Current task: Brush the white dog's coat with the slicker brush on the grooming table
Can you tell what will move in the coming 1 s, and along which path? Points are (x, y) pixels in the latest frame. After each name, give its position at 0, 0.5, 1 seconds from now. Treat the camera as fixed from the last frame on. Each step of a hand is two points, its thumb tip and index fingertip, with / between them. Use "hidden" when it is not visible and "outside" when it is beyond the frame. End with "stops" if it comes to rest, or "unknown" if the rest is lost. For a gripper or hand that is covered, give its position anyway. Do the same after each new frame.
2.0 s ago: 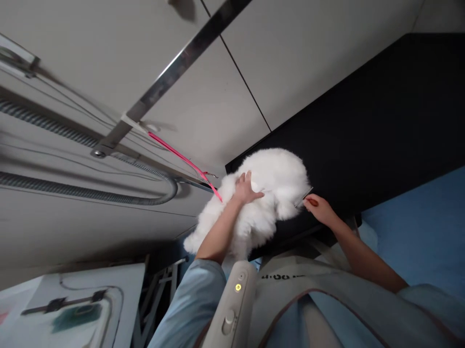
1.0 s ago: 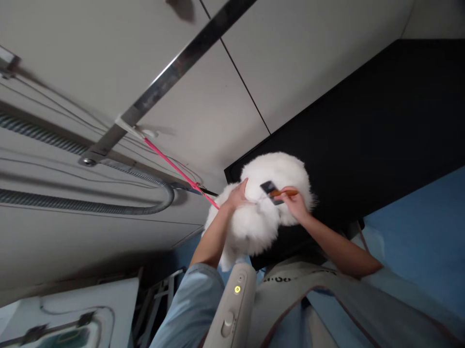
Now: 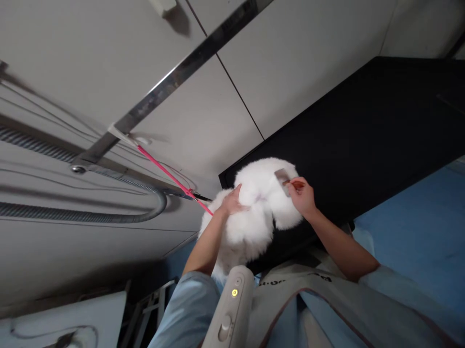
slicker brush with orange handle: (285, 181) (321, 184) (280, 177)
left hand: (248, 208)/(239, 184) (259, 196)/(247, 182) (258, 199)/(246, 183)
right hand: (281, 189)/(284, 190) (320, 182)/(321, 183) (276, 187)/(276, 187)

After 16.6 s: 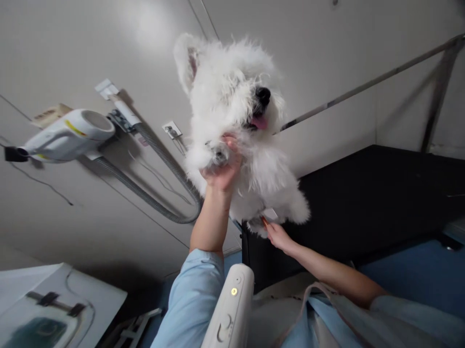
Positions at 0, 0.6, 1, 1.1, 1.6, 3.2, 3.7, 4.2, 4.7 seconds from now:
slicker brush with orange handle: (264, 219) (267, 203) (266, 216) (265, 219) (262, 209) (292, 217) (282, 206) (281, 200) (290, 207)
fluffy white dog: (243, 145) (244, 135) (241, 142) (240, 140) (240, 136) hidden (226, 138) (233, 135) (239, 137)

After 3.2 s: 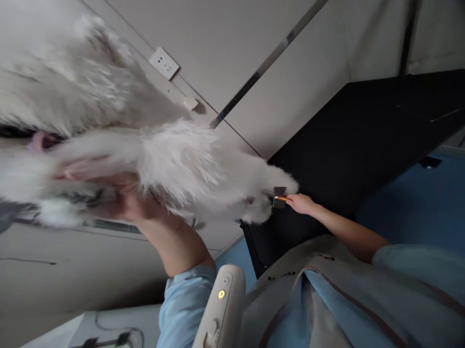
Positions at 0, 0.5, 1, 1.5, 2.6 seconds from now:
slicker brush with orange handle: (280, 198) (267, 192) (264, 186) (275, 189) (286, 198)
fluffy white dog: hidden (147, 156) (153, 150) (159, 150) (160, 152)
right hand: (280, 198)/(280, 202) (271, 194)/(272, 201) (271, 191)/(269, 191) (275, 192)/(276, 192) (282, 200)/(285, 201)

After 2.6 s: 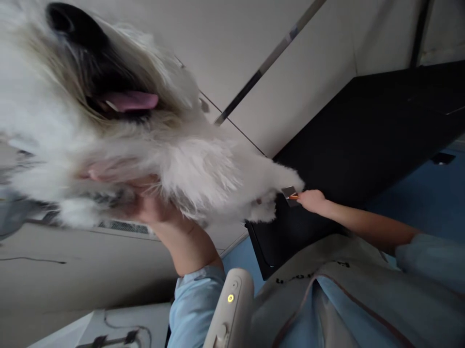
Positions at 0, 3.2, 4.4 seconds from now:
slicker brush with orange handle: (291, 196) (256, 200) (246, 192)
fluffy white dog: (163, 150) (195, 109) (181, 126)
left hand: (94, 185)/(87, 155) (128, 97)/(121, 39) (108, 135)/(98, 105)
right hand: (287, 199)/(290, 199) (251, 208)/(259, 215) (244, 201)/(249, 206)

